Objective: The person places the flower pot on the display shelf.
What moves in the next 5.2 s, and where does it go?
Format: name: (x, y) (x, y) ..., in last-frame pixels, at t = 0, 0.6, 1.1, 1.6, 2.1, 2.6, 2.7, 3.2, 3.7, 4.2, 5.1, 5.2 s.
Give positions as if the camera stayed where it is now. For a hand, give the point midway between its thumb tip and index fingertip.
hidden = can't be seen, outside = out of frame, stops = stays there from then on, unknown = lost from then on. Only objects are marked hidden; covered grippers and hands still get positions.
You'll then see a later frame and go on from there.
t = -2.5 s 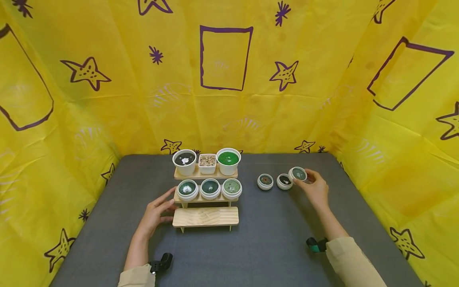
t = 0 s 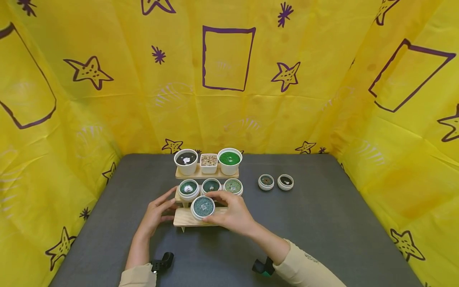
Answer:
small white pot with teal inside: (203, 208) (193, 216) (190, 215) stops
right hand: (200, 211) (190, 217) (186, 217) (185, 216) (186, 217) (198, 217) (203, 219) (258, 193) (287, 175) (289, 180) stops

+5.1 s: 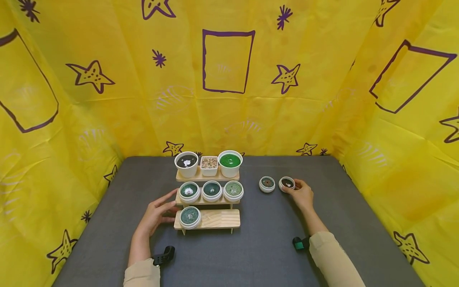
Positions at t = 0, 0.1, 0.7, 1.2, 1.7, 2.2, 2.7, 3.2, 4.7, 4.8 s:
small white pot with dark navy inside: (287, 184) (287, 184) (286, 178) (277, 174) (266, 176) (245, 191) (223, 210) (216, 217) (212, 216) (212, 216)
right hand: (288, 184) (288, 184) (287, 178) (277, 175) (265, 178) (244, 193) (222, 211) (213, 219) (208, 218) (209, 218)

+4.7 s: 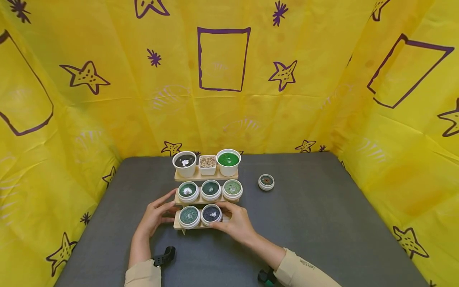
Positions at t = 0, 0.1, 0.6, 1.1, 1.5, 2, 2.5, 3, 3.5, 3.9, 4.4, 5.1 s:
small white pot with gray-green inside and brown center: (266, 182) (266, 182) (266, 182) (266, 182) (266, 182) (266, 182) (266, 182) (266, 182) (266, 182) (266, 185) (265, 190) (257, 199)
right hand: (208, 217) (208, 217) (217, 216) (234, 213) (253, 198) (270, 188) (268, 184) (266, 182) (265, 183) (265, 185) (263, 191) (254, 201)

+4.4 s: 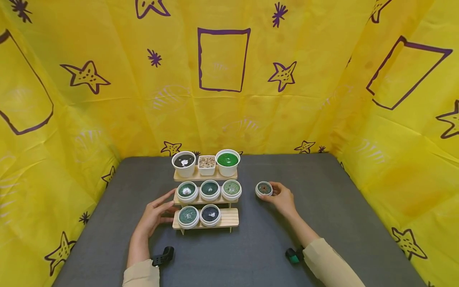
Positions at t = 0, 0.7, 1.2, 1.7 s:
small white pot with gray-green inside and brown center: (264, 190) (255, 199) (245, 211) (236, 214)
right hand: (262, 191) (253, 201) (242, 214) (233, 216)

